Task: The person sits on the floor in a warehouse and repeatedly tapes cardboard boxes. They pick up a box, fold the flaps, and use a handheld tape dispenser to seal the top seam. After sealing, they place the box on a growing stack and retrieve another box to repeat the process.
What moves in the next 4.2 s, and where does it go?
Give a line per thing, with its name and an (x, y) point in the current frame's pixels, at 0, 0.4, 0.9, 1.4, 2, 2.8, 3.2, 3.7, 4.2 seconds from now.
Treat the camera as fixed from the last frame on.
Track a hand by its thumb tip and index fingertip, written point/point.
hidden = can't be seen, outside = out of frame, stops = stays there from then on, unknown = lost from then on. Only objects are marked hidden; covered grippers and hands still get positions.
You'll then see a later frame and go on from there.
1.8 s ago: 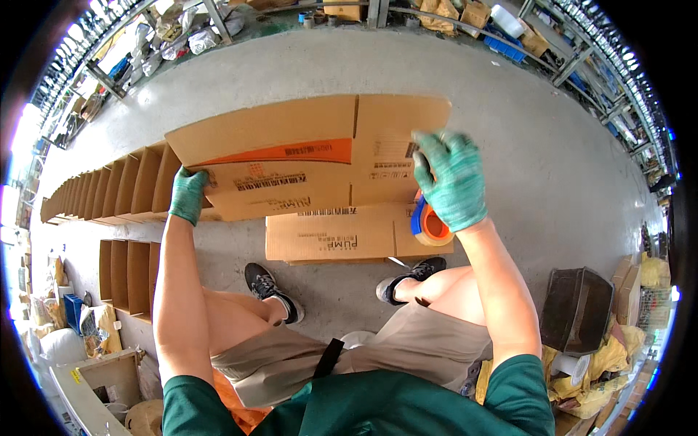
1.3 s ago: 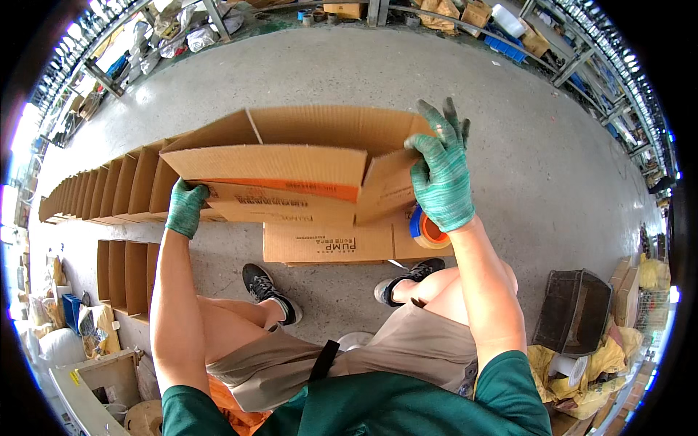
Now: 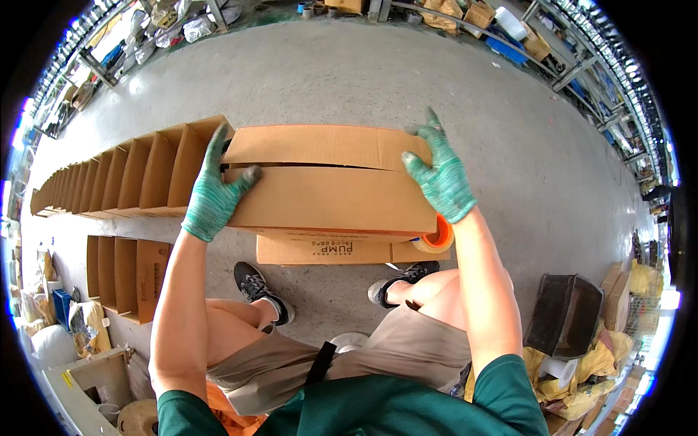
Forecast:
brown cardboard box with orange stripe: (330, 183) (331, 182) (338, 183) (340, 183) (326, 187) (284, 197) (284, 197) (320, 186) (307, 191)
blue and orange tape dispenser: (435, 237) (435, 237) (435, 237) (444, 172) (366, 157) (386, 157) (349, 160) (340, 164) (394, 162)
left hand: (256, 167)/(231, 127) (242, 162)/(243, 137) (241, 166)/(244, 138) (242, 167)/(244, 139) (245, 167)/(246, 137) (347, 140)/(362, 156) (207, 156)/(217, 161) (256, 174)/(255, 178) (253, 157)/(267, 149)
right hand: (405, 155)/(409, 136) (397, 163)/(402, 139) (436, 154)/(437, 142) (434, 196)/(432, 181) (404, 148)/(392, 129) (425, 154)/(412, 143) (385, 161)/(397, 150) (370, 160)/(389, 152) (412, 156)/(431, 157)

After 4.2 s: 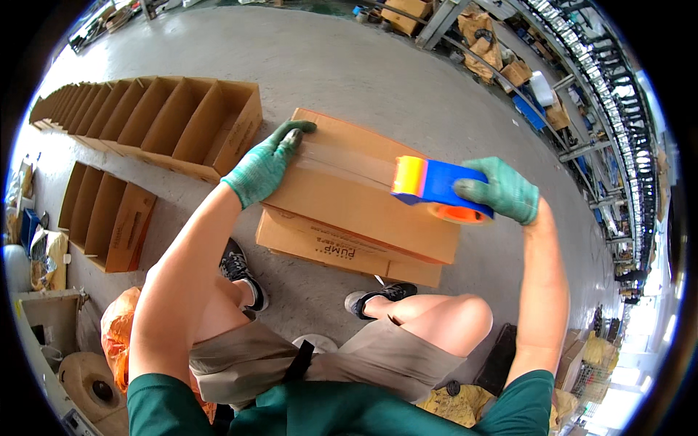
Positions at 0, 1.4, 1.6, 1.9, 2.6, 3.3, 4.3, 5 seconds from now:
brown cardboard box with orange stripe: (358, 187) (381, 191) (365, 186) (371, 188) (390, 149) (130, 159) (140, 233) (123, 224)
blue and orange tape dispenser: (442, 189) hidden hidden hidden (425, 222) stops
left hand: (299, 136)/(312, 133) (309, 149)/(313, 123) (299, 142)/(295, 110) (293, 135)/(295, 139) (243, 106)/(261, 101) (85, 229)/(91, 219) (158, 275)/(155, 266) (126, 254)/(122, 251)
right hand: (456, 188)/(463, 192) (445, 207)/(438, 202) (425, 176)/(427, 159) (385, 222)/(410, 185) (453, 231)/(471, 198) (426, 214)/(430, 176) (414, 234)/(410, 221) (382, 236)/(380, 229)

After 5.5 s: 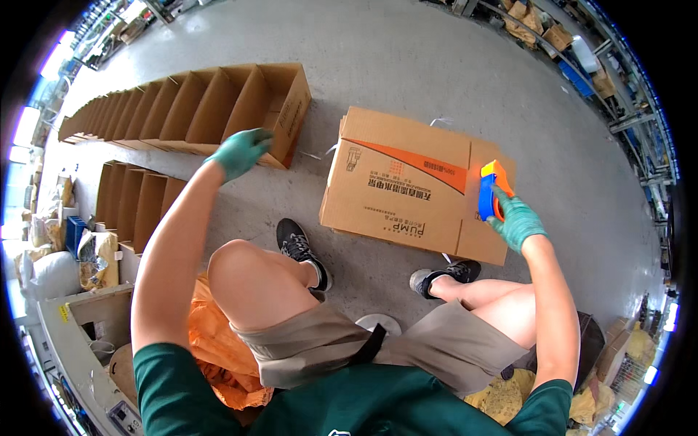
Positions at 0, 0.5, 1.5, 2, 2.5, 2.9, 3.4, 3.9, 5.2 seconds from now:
brown cardboard box with orange stripe: (174, 205) (174, 205) (174, 205) (174, 205) (174, 205) (174, 205) (174, 205) (140, 215) (89, 166)
open brown cardboard box: (150, 210) (150, 210) (150, 210) (150, 210) (150, 210) (150, 210) (150, 210) (129, 206) (78, 164)
open brown cardboard box: (129, 204) (129, 204) (129, 204) (129, 204) (129, 204) (129, 204) (129, 204) (155, 208) (73, 164)
open brown cardboard box: (112, 197) (112, 197) (112, 197) (112, 197) (112, 197) (112, 197) (112, 197) (144, 204) hidden
rusty round metal ring: hidden hidden hidden hidden (102, 224) (118, 223) (82, 266) hidden hidden
left hand: (266, 149)/(268, 139) (402, 218)/(396, 201) (160, 263)/(159, 257) (76, 294)/(76, 292) (100, 245)/(102, 247) (122, 226)/(121, 229) (92, 277)/(89, 268) (120, 221)/(120, 212) (103, 243)/(104, 243)
right hand: (493, 220)/(497, 188) (479, 198)/(477, 173) (301, 120)/(302, 121) (130, 101)/(133, 103) (101, 146)/(107, 144) (102, 201)/(100, 201) (111, 201)/(116, 200) (195, 248)/(207, 251) (111, 199)/(116, 201)

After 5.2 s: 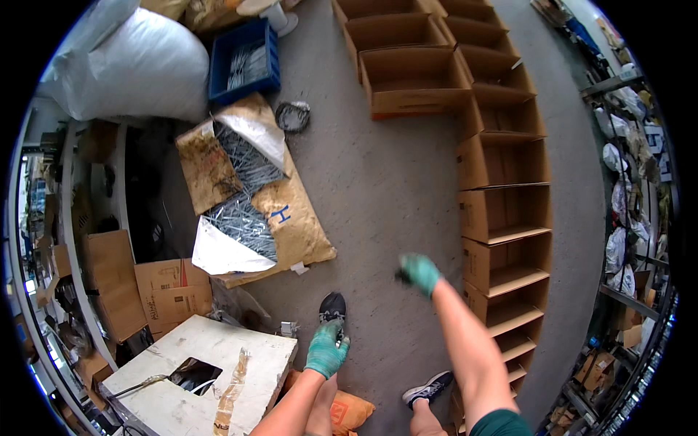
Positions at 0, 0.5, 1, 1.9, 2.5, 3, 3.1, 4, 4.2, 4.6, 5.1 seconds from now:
left hand: (346, 338)/(340, 322) (399, 408)/(400, 391) (475, 421)/(484, 406) outside outside outside outside outside outside outside outside
right hand: (400, 262)/(398, 269) (474, 433)/(472, 431) outside outside outside outside outside outside outside outside outside

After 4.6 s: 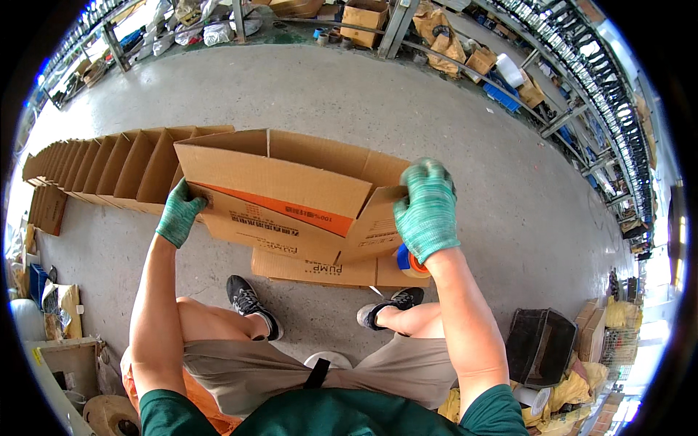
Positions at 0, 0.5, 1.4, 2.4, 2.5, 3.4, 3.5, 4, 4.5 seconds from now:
brown cardboard box with orange stripe: (303, 198) (320, 183) (335, 207) (339, 209) (346, 210) (331, 208) stops
blue and orange tape dispenser: (411, 259) (411, 259) (411, 259) (426, 240) (433, 249) (388, 192) (387, 191) (394, 189) (371, 187)
left hand: (203, 202)/(205, 176) (252, 222)/(232, 165) (278, 193)/(258, 150) (258, 185)/(259, 160) (268, 185)/(269, 158) (275, 176)/(269, 147) (300, 179)/(299, 164) (350, 169)/(376, 196) (272, 157)/(271, 163)
right hand: (407, 199)/(407, 178) (394, 194)/(375, 180) (407, 203)/(405, 180) (402, 257)/(403, 243) (399, 258)/(403, 245) (408, 187)/(395, 168) (413, 185)/(395, 168) (427, 182)/(405, 165) (397, 193)/(389, 168)

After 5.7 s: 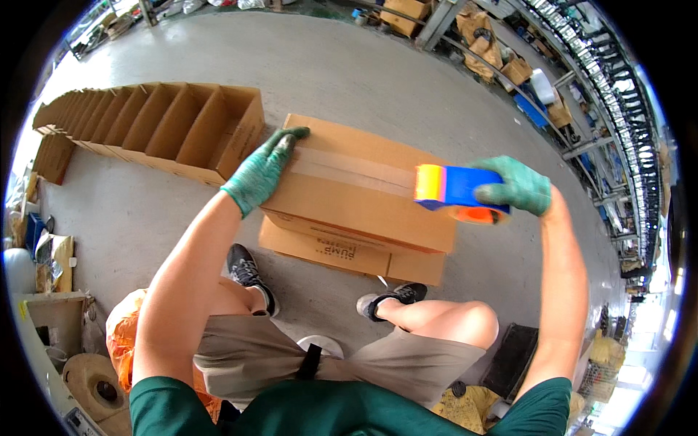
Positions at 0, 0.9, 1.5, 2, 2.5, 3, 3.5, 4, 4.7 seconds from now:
brown cardboard box with orange stripe: (358, 186) (370, 186) (358, 188) (365, 190) (376, 131) (197, 135) (158, 236) (160, 222) (153, 207)
blue and orange tape dispenser: (462, 193) hidden hidden hidden (426, 224) stops
left hand: (292, 140)/(306, 135) (304, 158)/(301, 133) (298, 157)/(278, 122) (288, 143)/(287, 149) (193, 86)/(248, 104) (110, 203)/(126, 203) (148, 284)/(154, 281) (150, 267)/(152, 270) (272, 184)/(274, 178)
right hand: (477, 199)/(468, 179) (444, 241)/(444, 232) (449, 181)/(448, 170) (428, 218)/(455, 196) (453, 226)/(475, 187) (404, 207)/(411, 161) (419, 236)/(413, 220) (414, 248)/(410, 234) (415, 246)/(414, 224)

